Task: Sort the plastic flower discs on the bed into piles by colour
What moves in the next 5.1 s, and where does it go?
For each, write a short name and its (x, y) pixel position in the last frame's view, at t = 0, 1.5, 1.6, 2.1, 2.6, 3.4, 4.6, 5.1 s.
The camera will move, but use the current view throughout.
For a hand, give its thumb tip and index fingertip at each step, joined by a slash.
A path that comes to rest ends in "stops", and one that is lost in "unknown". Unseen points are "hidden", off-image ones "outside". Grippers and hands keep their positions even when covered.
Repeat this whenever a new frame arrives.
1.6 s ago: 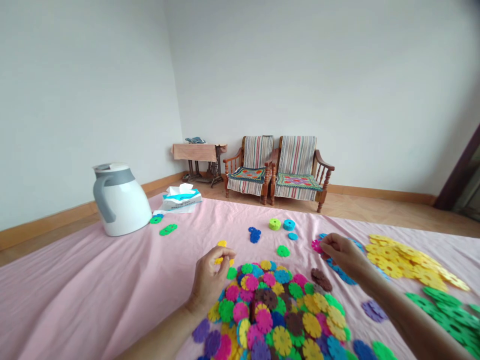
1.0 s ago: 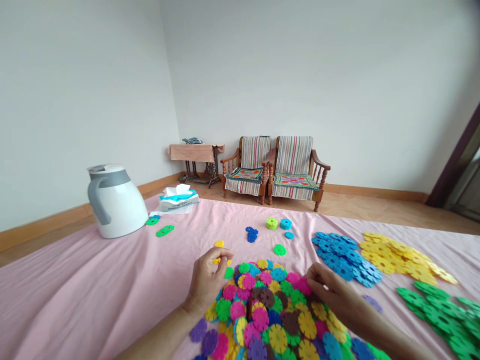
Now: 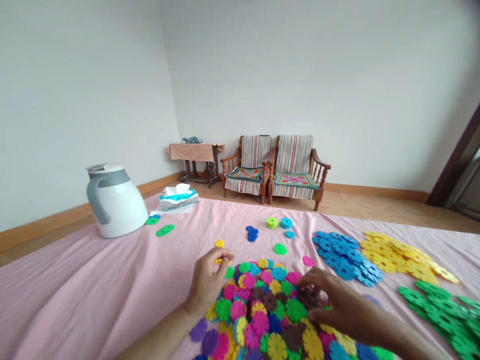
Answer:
brown flower disc: (309, 296) (310, 289) (312, 288) (330, 269) (326, 284) (327, 274) (317, 278) (317, 278)
right hand: (319, 314)/(300, 291) (316, 291)/(303, 292) (316, 289)/(304, 290) (333, 273)/(325, 271) (329, 281)/(320, 283) (332, 278)/(328, 278) (328, 326)/(318, 314) (325, 308)/(317, 307)

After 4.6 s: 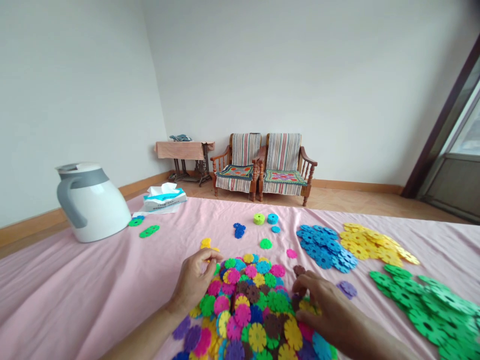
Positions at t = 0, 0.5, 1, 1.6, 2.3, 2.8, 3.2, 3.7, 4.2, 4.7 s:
pink flower disc: (277, 270) (277, 270) (277, 270) (277, 270) (278, 270) (284, 263) (291, 250) (287, 249) stops
left hand: (216, 260)/(222, 261) (215, 261)/(223, 261) (218, 263)/(226, 266) (217, 265)/(227, 268) (217, 266)/(227, 269) (218, 266)/(228, 270) (218, 266)/(227, 269) (218, 266)/(228, 270) (227, 275)/(237, 275) (227, 274)/(235, 278)
right hand: (306, 314)/(298, 303) (304, 298)/(297, 297) (292, 308)/(283, 311) (250, 293)/(231, 290) (279, 268)/(273, 266) (286, 259)/(289, 263) (295, 246)/(298, 252) (296, 246)/(295, 247) (270, 282)/(260, 274) (272, 273)/(273, 273)

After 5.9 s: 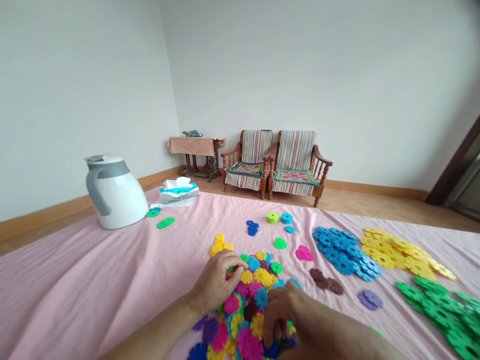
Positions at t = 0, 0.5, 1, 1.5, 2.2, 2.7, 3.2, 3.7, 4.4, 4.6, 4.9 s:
yellow flower disc: hidden hidden hidden hidden hidden (246, 268) (250, 270) (221, 239) (224, 241) (218, 236) (218, 236)
left hand: (241, 268)/(250, 271) (240, 268)/(250, 271) (252, 276)/(256, 264) (273, 315)/(272, 296) (269, 301)/(269, 306) (250, 269)/(252, 277) (252, 274)/(256, 276) (219, 243)/(223, 239) (223, 251)/(233, 247) (222, 248)/(232, 241) (225, 271)/(234, 262)
right hand: outside/(270, 347) outside (281, 272)/(285, 278) (264, 282)/(267, 288) (265, 279)/(267, 288) (276, 266)/(279, 282) (275, 294)/(272, 292) (270, 285)/(269, 296) (270, 286)/(270, 295) (270, 285)/(270, 296) (274, 306)/(277, 319)

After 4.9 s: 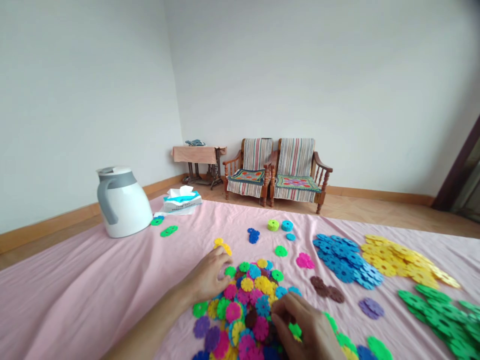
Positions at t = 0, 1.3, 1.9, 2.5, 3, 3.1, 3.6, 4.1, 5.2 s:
green flower disc: (230, 271) (275, 248) (275, 248) hidden hidden hidden hidden hidden hidden
green flower disc: (245, 267) (245, 267) (246, 262) (276, 248) (276, 248) (276, 248) hidden hidden hidden
green flower disc: (277, 275) (277, 275) (277, 275) (277, 275) (278, 273) (278, 274) (278, 245) stops
yellow flower disc: (262, 263) (262, 263) (262, 263) (262, 263) (262, 263) (262, 263) (262, 263) (262, 263) (235, 241)
left hand: (227, 278)/(236, 269) (250, 249)/(252, 249) (246, 267)/(246, 263) (268, 242)/(271, 240) (281, 283)/(284, 276) (282, 280)/(285, 278) (273, 243)/(275, 248) (253, 253)/(259, 254) (235, 241)/(240, 238)
right hand: (275, 313)/(278, 326) (276, 325)/(275, 331) (276, 325)/(275, 332) (277, 326)/(275, 332) (302, 299)/(306, 313) (305, 293)/(311, 307) stops

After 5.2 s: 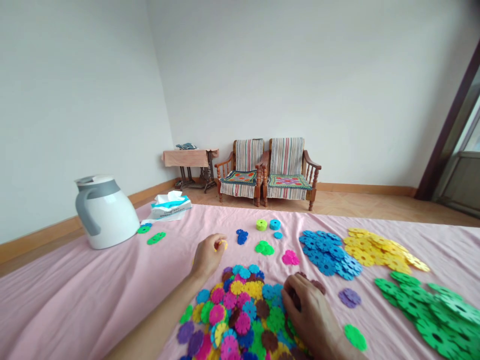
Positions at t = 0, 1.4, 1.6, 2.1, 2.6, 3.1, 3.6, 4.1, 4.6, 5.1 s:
yellow flower disc: (237, 287) (206, 246) (206, 246) (205, 247) (205, 247) hidden hidden hidden hidden hidden
yellow flower disc: (251, 288) (251, 288) (251, 288) (252, 288) (250, 278) (207, 242) (205, 246) (205, 246) hidden hidden
yellow flower disc: hidden hidden hidden hidden (257, 289) (257, 289) (257, 289) (256, 291) (242, 272) (212, 245)
left hand: (222, 244)/(227, 240) (206, 244)/(211, 240) (229, 254)/(231, 256) (253, 300)/(257, 288) (247, 279)/(249, 278) (205, 240)/(205, 240) (254, 275)/(259, 276) (258, 304)/(263, 292) (241, 271)/(242, 269) (214, 247)/(218, 245)

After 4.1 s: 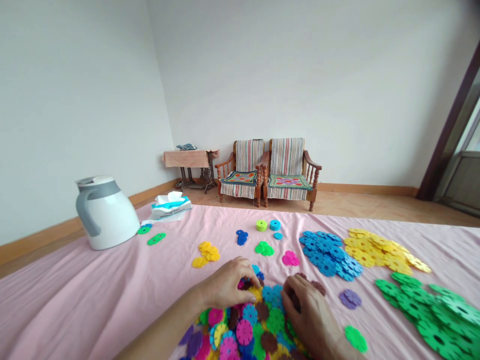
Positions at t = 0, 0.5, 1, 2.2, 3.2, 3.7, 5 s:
yellow flower disc: (256, 292) (241, 273) (212, 246) (203, 247) (203, 247) (203, 247) hidden
brown flower disc: hidden hidden hidden (264, 282) (313, 275) hidden hidden
left hand: (257, 305)/(263, 293) (241, 272)/(242, 270) (214, 248)/(218, 246) (257, 278)/(258, 276) (250, 270)/(252, 273) (246, 263)/(252, 266) (218, 252)/(223, 254)
right hand: (285, 292)/(289, 305) (285, 291)/(289, 305) (285, 292)/(289, 304) (280, 295)/(281, 293) (311, 272)/(315, 285) (279, 305)/(275, 312) (284, 274)/(281, 277)

